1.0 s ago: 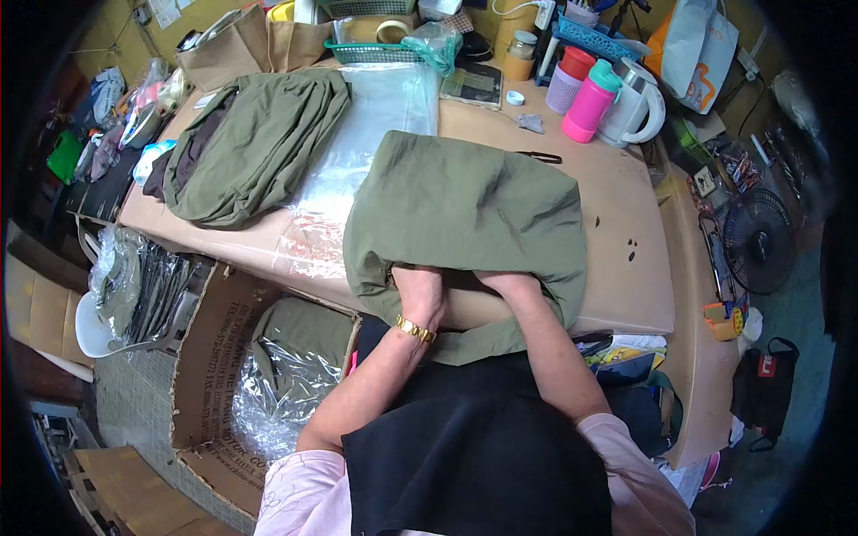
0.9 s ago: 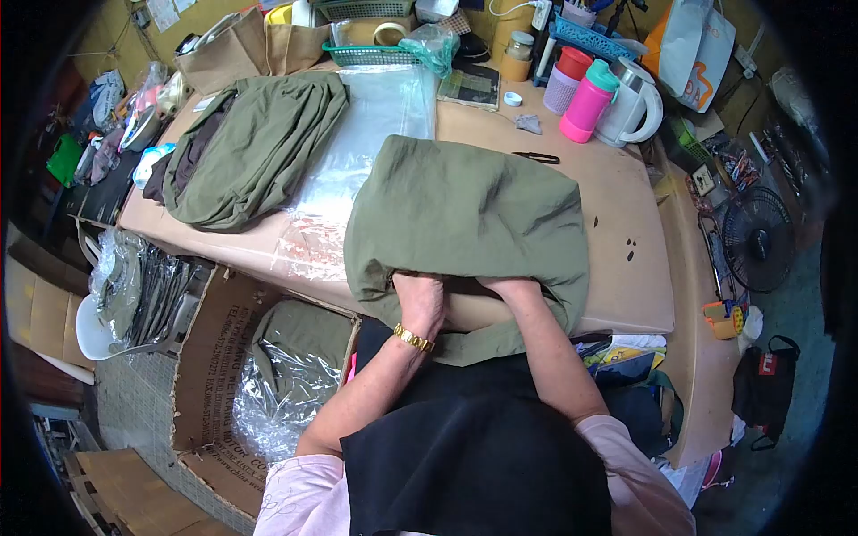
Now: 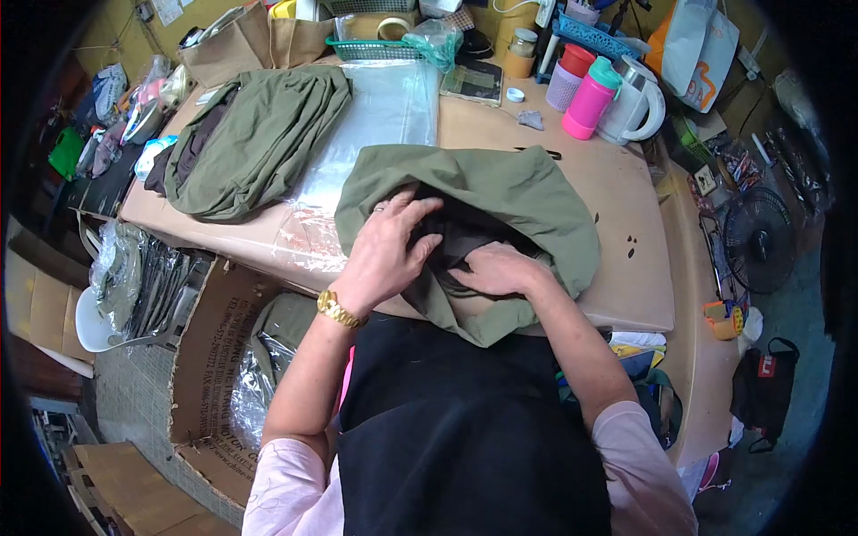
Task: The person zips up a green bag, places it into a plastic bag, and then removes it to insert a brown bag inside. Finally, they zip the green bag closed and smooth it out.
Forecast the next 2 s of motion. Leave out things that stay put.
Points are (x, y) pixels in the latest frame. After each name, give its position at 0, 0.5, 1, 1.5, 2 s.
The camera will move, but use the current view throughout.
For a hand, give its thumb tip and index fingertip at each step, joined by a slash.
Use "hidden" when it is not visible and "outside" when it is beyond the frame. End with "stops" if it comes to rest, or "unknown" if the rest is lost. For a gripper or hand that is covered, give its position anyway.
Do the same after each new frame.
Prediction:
olive green fabric bag: (469, 217) (451, 224) (426, 209) (430, 218) (427, 205)
left hand: (439, 244)/(435, 198) (411, 270)/(405, 247) (392, 244)/(387, 216) (422, 272)/(402, 257) (407, 250)/(399, 221)
right hand: (449, 273)/(471, 267) (443, 266)/(467, 275) (462, 291)/(464, 249) (468, 279)/(487, 252) (464, 291)/(458, 249)

